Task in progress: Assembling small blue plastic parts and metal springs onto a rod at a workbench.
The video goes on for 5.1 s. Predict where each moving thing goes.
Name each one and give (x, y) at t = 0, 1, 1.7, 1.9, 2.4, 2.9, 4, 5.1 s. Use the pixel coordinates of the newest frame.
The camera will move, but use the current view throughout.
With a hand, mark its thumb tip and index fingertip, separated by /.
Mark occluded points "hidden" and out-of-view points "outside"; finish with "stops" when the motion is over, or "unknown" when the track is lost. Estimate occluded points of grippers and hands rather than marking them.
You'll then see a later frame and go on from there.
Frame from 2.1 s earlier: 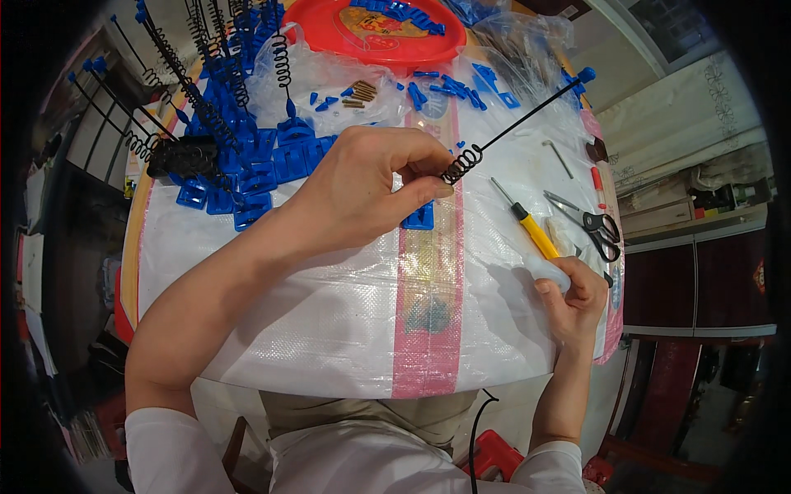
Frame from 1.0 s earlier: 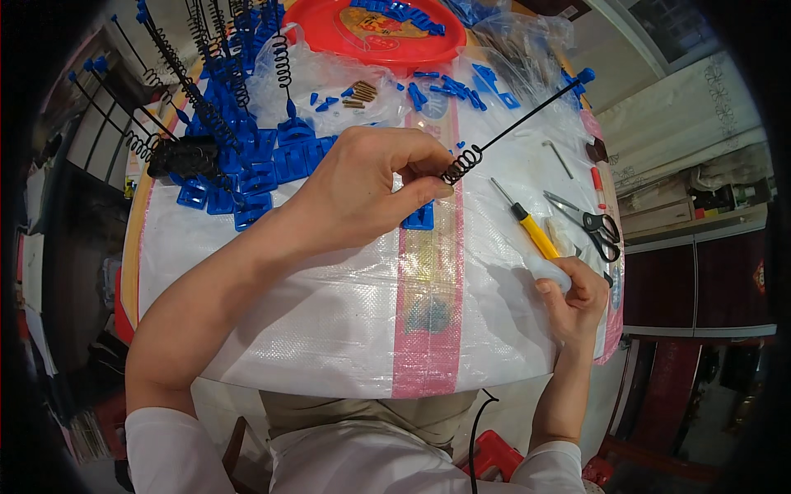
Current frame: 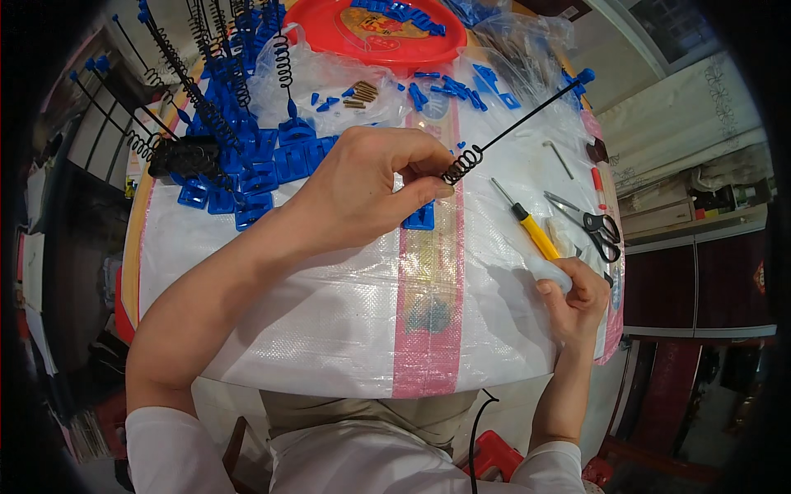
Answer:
black spring rod with blue tip and base: (466, 162) (466, 162) (466, 162) (467, 163) (467, 163) (467, 163) (461, 158) (440, 150)
small white glue bottle: (550, 274) (549, 274) (549, 274) (549, 274) (549, 275) (550, 275) (615, 274) (597, 161)
right hand: (537, 281)/(550, 267) (536, 281)/(550, 267) (536, 281)/(550, 267) (536, 281)/(549, 267) (536, 281)/(550, 267) (537, 283)/(551, 268) (613, 279)/(614, 256) (575, 154)/(576, 147)

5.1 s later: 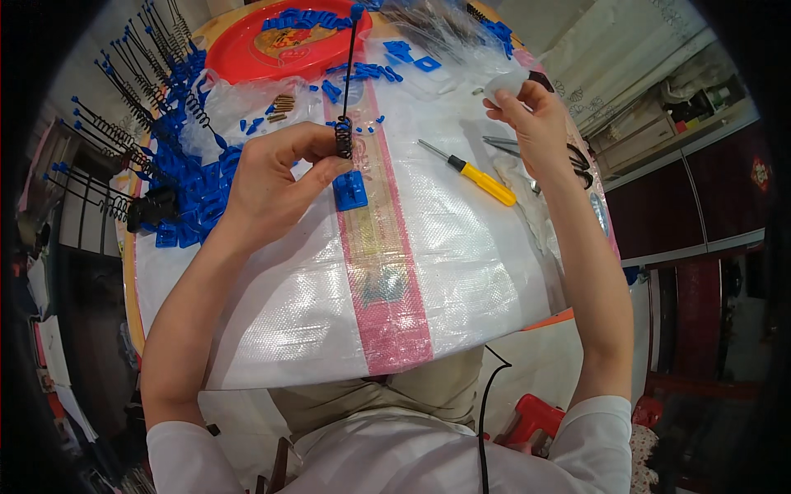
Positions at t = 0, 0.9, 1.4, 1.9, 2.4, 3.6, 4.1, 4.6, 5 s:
black spring rod with blue tip and base: (344, 132) (357, 132) (361, 132) (364, 134) (367, 133) (387, 127) (405, 106) (414, 103) (421, 96)
small white glue bottle: (504, 85) (482, 106) (471, 102) stops
left hand: (340, 167)/(345, 154) (345, 166)/(350, 149) (351, 166)/(354, 147) (351, 167)/(359, 142) (352, 167)/(358, 140) (358, 197)/(359, 162) (373, 177)/(376, 165) (373, 178)/(376, 168) (376, 189)/(379, 179)
right hand: (500, 91)/(502, 85) (479, 111)/(495, 103) (520, 104)/(536, 89) (379, 156)/(371, 130) (370, 167)/(357, 132) (373, 159)/(377, 150) (382, 145)/(392, 139) (386, 149)/(399, 149) (391, 141)/(400, 149)

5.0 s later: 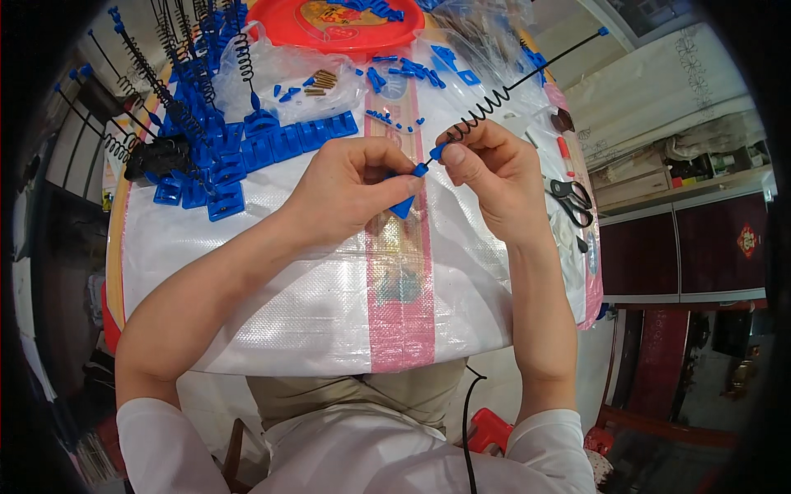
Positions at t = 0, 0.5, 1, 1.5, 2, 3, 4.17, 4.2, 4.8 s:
right hand: (446, 148)/(448, 157) (443, 153)/(440, 157) (441, 153)/(435, 151) stops

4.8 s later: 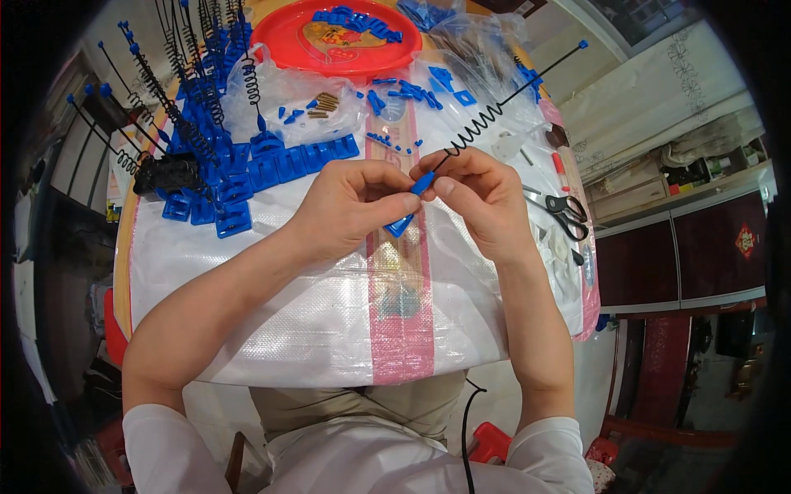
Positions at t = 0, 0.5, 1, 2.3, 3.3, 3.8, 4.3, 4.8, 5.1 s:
black spring rod with blue tip and base: (477, 127) (485, 135) (492, 160) (496, 166) (495, 163) (495, 163) (497, 163) (497, 161) (492, 144)
right hand: (437, 182)/(429, 172) (438, 187)/(437, 177) (436, 195)/(427, 160) (432, 200)/(427, 180) (433, 195)/(428, 178) (431, 197)/(430, 180) (432, 196)/(428, 178) (431, 196)/(428, 176) (442, 187)/(434, 171)

